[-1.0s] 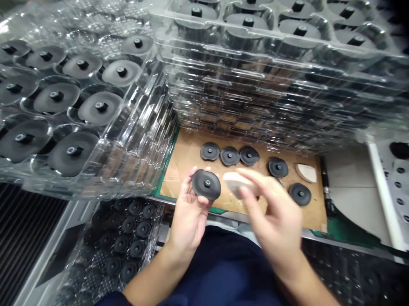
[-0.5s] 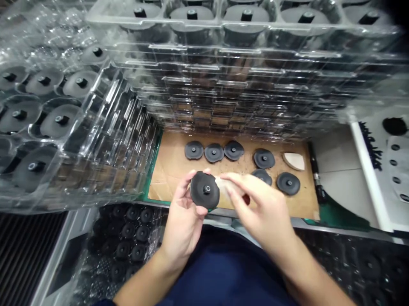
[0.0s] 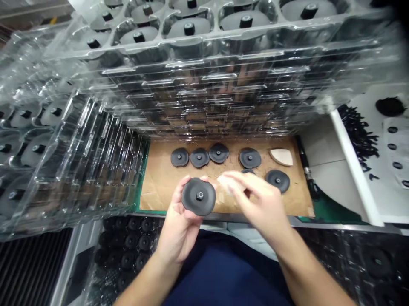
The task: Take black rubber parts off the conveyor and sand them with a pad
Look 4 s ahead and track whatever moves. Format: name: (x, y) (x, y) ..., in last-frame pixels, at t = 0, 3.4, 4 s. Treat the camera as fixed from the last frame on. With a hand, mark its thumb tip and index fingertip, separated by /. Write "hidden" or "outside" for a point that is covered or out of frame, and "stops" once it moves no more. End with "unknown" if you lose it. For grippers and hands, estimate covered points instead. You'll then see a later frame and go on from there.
black rubber disc: (199, 196) (181, 231) (212, 237)
cream wedge-shaped sanding pad: (229, 184) (177, 221) hidden
left hand: (199, 211)/(190, 180) (163, 257)/(190, 197) (206, 247)/(212, 202)
right hand: (229, 191)/(220, 185) (191, 240)/(170, 230) unknown

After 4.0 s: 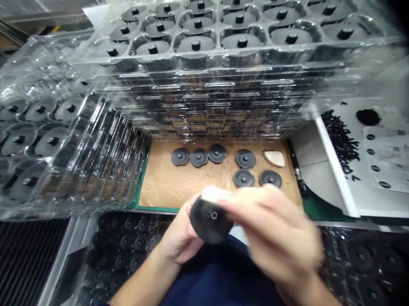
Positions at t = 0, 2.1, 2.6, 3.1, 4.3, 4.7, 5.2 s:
black rubber disc: (212, 218) (196, 243) (204, 233) (213, 222) (176, 197) (179, 199) (188, 210)
cream wedge-shaped sanding pad: hidden hidden (231, 186) (206, 200) (213, 208) (163, 216) (181, 197)
left hand: (207, 225)/(212, 190) (200, 226)/(209, 213) unknown

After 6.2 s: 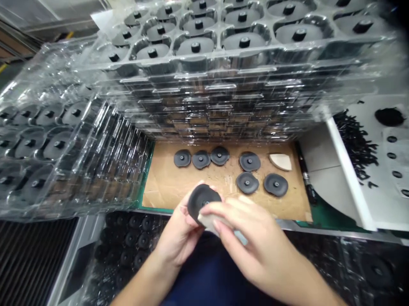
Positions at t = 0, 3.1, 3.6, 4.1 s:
black rubber disc: (204, 205) (173, 254) outside (94, 297)
cream wedge-shaped sanding pad: (211, 223) (190, 191) stops
left hand: (214, 216)/(210, 187) (161, 261)/(172, 259) (91, 297)/(90, 289) (90, 293)/(85, 290)
right hand: (209, 216)/(193, 209) (175, 266)/(174, 235) unknown

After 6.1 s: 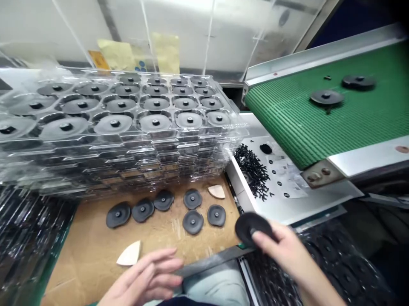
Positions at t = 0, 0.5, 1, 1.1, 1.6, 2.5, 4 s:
black rubber disc: (254, 230) (209, 287) (164, 276) (142, 262) (73, 275) outside (108, 266)
cream wedge-shaped sanding pad: (130, 254) (130, 254) (130, 254) (130, 254) (133, 253) outside (156, 266)
right hand: (251, 232)/(249, 229) (217, 295)/(205, 305) (191, 254)/(183, 252) (186, 250)/(182, 244) (126, 269)/(121, 259) outside (162, 253)/(155, 248)

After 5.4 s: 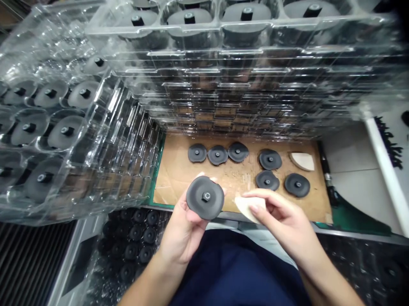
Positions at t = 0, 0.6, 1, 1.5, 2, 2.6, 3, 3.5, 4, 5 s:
black rubber disc: (205, 198) (221, 197) (232, 197) (238, 209) (232, 227) (210, 206) (212, 216) (215, 224) (212, 205) (212, 201)
cream wedge-shaped sanding pad: (251, 207) (253, 226) (240, 214) (261, 217) (243, 209) (234, 204) (231, 185) (216, 200) (211, 206) (200, 219)
left hand: (202, 211)/(204, 177) (229, 207)/(217, 178) (245, 217)/(234, 185) (244, 228)/(235, 187) (229, 225)/(240, 205) (197, 210)/(213, 186) (211, 222)/(221, 195) (212, 239)/(221, 203) (217, 217)/(217, 193) (219, 219)/(214, 188)
right hand: (248, 208)/(241, 203) (252, 221)/(243, 216) (246, 213)/(227, 206) (261, 214)/(247, 208) (242, 209)/(218, 218) (233, 204)/(227, 196) (230, 191)/(217, 181) (221, 206)/(199, 205) (214, 222)/(188, 227) (216, 216)/(199, 210)

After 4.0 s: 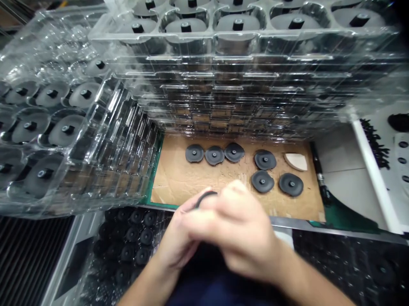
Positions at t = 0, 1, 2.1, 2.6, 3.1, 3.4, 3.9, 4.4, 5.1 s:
black rubber disc: (207, 201) (207, 197) (217, 215) (216, 228) (209, 218) (204, 200) (205, 204) (211, 205) (214, 209)
cream wedge-shaped sanding pad: (205, 201) (194, 212) (238, 194) (223, 214) (232, 230) (237, 238) (214, 229) (230, 211) (250, 189)
left hand: (211, 213)/(212, 190) (213, 214)/(209, 185) (207, 218)/(222, 198) (225, 222)/(232, 213) (204, 216)/(220, 192) (193, 206)/(207, 181) (213, 215)/(209, 186) (206, 208)/(210, 187) (203, 210)/(216, 188)
right hand: (207, 214)/(183, 220) (209, 210)/(194, 204) (247, 202)/(231, 192) (224, 209)/(203, 218) (222, 211)/(201, 208) (237, 225)/(225, 224) (210, 220)/(194, 213) (231, 201)/(214, 199) (245, 197)/(232, 189)

